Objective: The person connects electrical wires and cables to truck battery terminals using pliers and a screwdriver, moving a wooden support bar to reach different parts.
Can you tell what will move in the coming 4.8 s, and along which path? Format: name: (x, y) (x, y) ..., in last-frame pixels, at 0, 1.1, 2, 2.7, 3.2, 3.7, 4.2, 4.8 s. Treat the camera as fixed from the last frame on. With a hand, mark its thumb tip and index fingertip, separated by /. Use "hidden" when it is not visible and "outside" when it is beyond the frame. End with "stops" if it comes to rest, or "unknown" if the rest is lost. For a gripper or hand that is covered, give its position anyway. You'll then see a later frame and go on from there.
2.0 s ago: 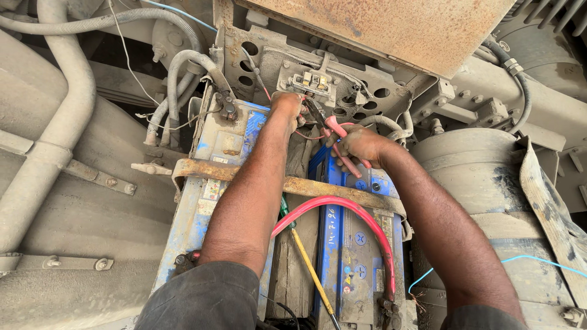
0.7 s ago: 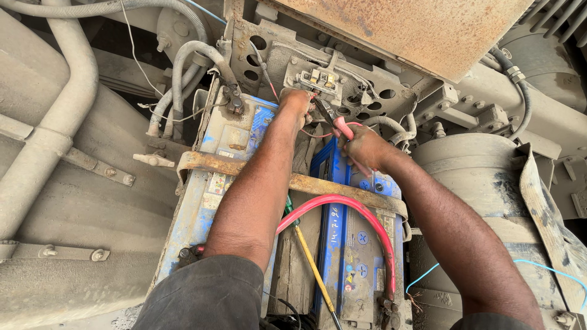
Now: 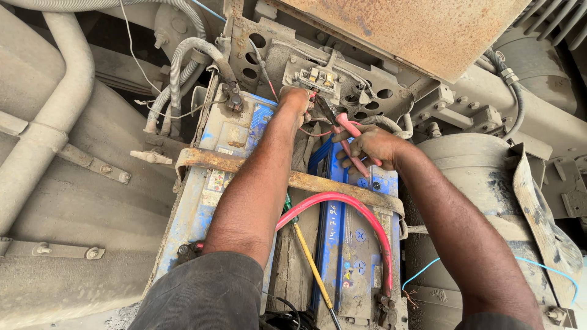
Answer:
pink-handled pliers: (343, 128) (350, 126) (367, 129) (361, 132) (356, 128) (358, 125) stops
thin red wire: (317, 135) (327, 131) (335, 121) (329, 129) (328, 131) stops
left hand: (306, 92)/(312, 93) (325, 99)/(322, 109) (334, 110)/(314, 108) (321, 108)/(323, 103) (318, 101)/(324, 102) (316, 103)/(325, 101) stops
right hand: (352, 156)/(336, 139) (359, 145)/(363, 122) (376, 143)/(380, 132) (370, 158)/(362, 152) (369, 150)/(358, 146) (372, 148)/(364, 142) (380, 156)/(359, 141) (384, 150)/(363, 141)

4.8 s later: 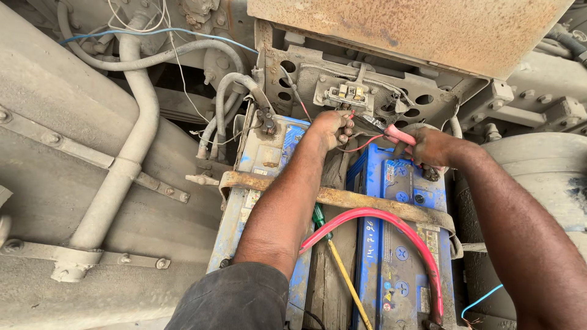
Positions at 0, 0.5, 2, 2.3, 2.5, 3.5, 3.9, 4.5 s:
left hand: (346, 120)/(353, 113) (350, 114)/(356, 111) (367, 117)/(358, 127) (371, 118)/(353, 122) (372, 118)/(351, 122) (347, 133)/(351, 128) stops
right hand: (418, 160)/(395, 152) (409, 169)/(389, 154) (405, 150)/(410, 135) (406, 143)/(414, 131) (398, 140)/(408, 138) (415, 154)/(414, 136) (419, 153)/(415, 133) (423, 146)/(420, 125)

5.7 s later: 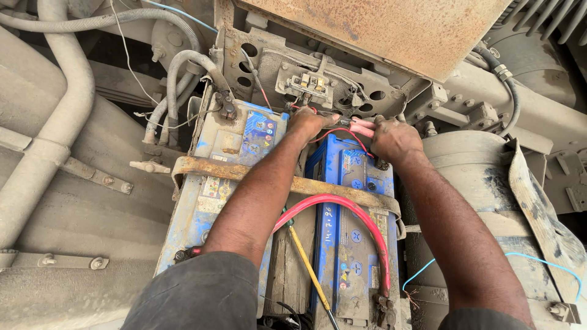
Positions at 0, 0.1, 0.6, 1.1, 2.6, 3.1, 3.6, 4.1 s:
pink-handled pliers: (356, 125) (356, 125) (368, 135) (367, 143) (354, 123) stops
left hand: (337, 119)/(310, 115) (338, 117)/(310, 116) (321, 113)/(319, 116) (319, 116)/(318, 115) (314, 122)/(315, 123) (313, 122)/(316, 122) (315, 121)/(318, 123) (332, 120)/(313, 121)
right hand: (369, 135)/(378, 127) (368, 133)/(379, 128) (381, 155)/(391, 144) (385, 169)/(387, 158) (383, 136)/(382, 117) (383, 139)/(381, 121) (383, 141)/(382, 124) (366, 138)/(379, 122)

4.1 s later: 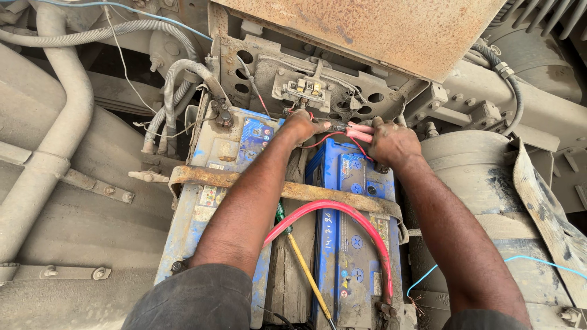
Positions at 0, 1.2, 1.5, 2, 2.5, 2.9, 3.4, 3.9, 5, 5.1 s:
pink-handled pliers: (352, 130) (346, 132) (359, 138) (378, 170) (373, 203) (379, 207) (322, 272) (317, 271) stops
thin red wire: (324, 138) (318, 139) (329, 135) (321, 140) (319, 145) (321, 147) (322, 151) (308, 143) (310, 150) (309, 149)
left hand: (329, 124)/(310, 125) (329, 118)/(311, 120) (331, 121)/(312, 118) (302, 113)/(304, 112) (300, 134)/(308, 134) (309, 135)/(313, 132) (313, 135)/(316, 133) (309, 126)/(313, 125) stops
right hand: (364, 142)/(377, 125) (357, 142)/(369, 143) (353, 139)/(373, 151) (374, 194)/(382, 202) (371, 232)/(395, 222) (374, 245)/(389, 239) (325, 305)/(349, 283) (307, 142)/(319, 129) (316, 132)/(316, 139) (315, 130)/(314, 135)

